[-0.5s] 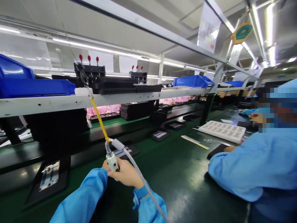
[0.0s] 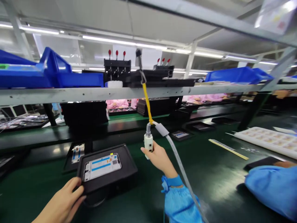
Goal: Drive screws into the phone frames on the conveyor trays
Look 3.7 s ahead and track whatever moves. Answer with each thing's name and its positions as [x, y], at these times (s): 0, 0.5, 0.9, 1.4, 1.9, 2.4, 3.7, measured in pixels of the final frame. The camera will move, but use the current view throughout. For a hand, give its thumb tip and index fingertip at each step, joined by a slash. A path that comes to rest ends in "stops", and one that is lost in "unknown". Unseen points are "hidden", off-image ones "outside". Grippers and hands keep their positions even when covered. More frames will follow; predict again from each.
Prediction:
white electric screwdriver: [148, 142] [129, 154] [112, 168] [108, 168] [107, 170] [88, 191] [85, 197]
silver phone frame with blue strips: [102, 167] outside outside outside outside outside outside
black foam tray: [107, 169] outside outside stops
left hand: [81, 193]/[84, 193] outside outside outside outside outside outside
right hand: [143, 148]/[145, 146] [120, 159]/[124, 156] [102, 171]/[106, 166] [100, 174]/[102, 169] [99, 174]/[102, 169] [82, 205]/[80, 195] [79, 212]/[78, 205]

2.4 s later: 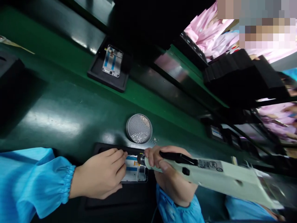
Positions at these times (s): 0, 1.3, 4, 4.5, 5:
white electric screwdriver: [209, 175] [192, 174] hidden hidden outside
silver phone frame with blue strips: [129, 169] [129, 170] hidden hidden [146, 202]
right hand: [161, 160]/[166, 150] [150, 159]/[153, 155] unknown

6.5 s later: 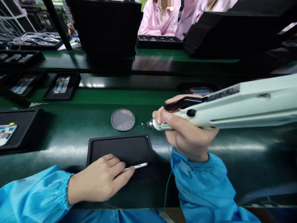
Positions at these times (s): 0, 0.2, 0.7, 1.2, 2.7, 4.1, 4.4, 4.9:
white electric screwdriver: [227, 109] [217, 109] [211, 109] [210, 107] [223, 102] [147, 103] [135, 106] [133, 108]
silver phone frame with blue strips: [128, 168] [128, 167] [129, 169] [129, 166] [114, 157] [108, 86] stops
black foam tray: [121, 159] [121, 159] [121, 159] [121, 159] [119, 160] [108, 88] stops
left hand: [121, 176]/[133, 168] [114, 178]/[123, 171] [117, 178]/[127, 170] [117, 176]/[127, 168] [105, 137]/[105, 138] [110, 116]/[108, 119] stops
right hand: [165, 111]/[170, 102] [165, 110]/[171, 104] [161, 110]/[169, 103] [160, 111]/[169, 103] [181, 96]/[192, 94] [126, 109]/[128, 103] [117, 113]/[117, 108] [116, 115]/[117, 111]

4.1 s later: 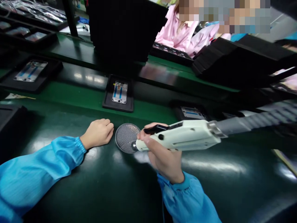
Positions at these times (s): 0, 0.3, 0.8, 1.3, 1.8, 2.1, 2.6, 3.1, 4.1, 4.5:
white electric screwdriver: [179, 138] [156, 133] [153, 134] [163, 133] [181, 128] [164, 129] [160, 131] [158, 131] [197, 132] [206, 128]
left hand: [112, 128]/[109, 131] [113, 129]/[110, 132] [113, 130]/[110, 132] [113, 130]/[110, 132] [116, 132]/[115, 135] [117, 134]/[117, 136] [117, 134]/[117, 136] [118, 134]/[117, 136] [116, 131]/[115, 133] [116, 122]/[113, 122]
right hand: [145, 135]/[147, 127] [128, 134]/[129, 127] [127, 136]/[128, 130] [133, 134]/[135, 128] [149, 127]/[151, 121] [138, 127]/[142, 122] [136, 128]/[140, 123] [135, 129]/[139, 124] [164, 126]/[174, 115] [187, 130]/[185, 122]

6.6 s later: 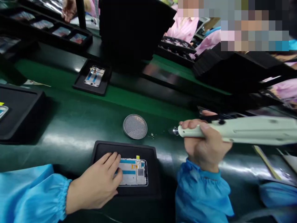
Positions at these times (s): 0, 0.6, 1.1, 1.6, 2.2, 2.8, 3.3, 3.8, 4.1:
white electric screwdriver: [237, 130] [168, 154] [165, 153] [163, 154] [240, 155] outside outside outside outside
silver phone frame with blue strips: [128, 172] [128, 165] [128, 165] [128, 165] [137, 175] [163, 199] [160, 195] [162, 197] [160, 195]
left hand: [120, 189]/[120, 171] [125, 181]/[125, 164] [126, 181]/[126, 164] [126, 181]/[125, 165] [125, 187]/[135, 179] [134, 201]/[144, 189] [135, 196]/[146, 186] [137, 198]/[149, 189] [138, 194]/[152, 186]
right hand: [199, 123]/[202, 120] [143, 151]/[143, 140] [141, 149]/[142, 140] [139, 150]/[140, 144] [214, 141]/[231, 132] [268, 154]/[291, 153] [261, 151]/[275, 148] [249, 153]/[272, 156] [241, 151]/[266, 153]

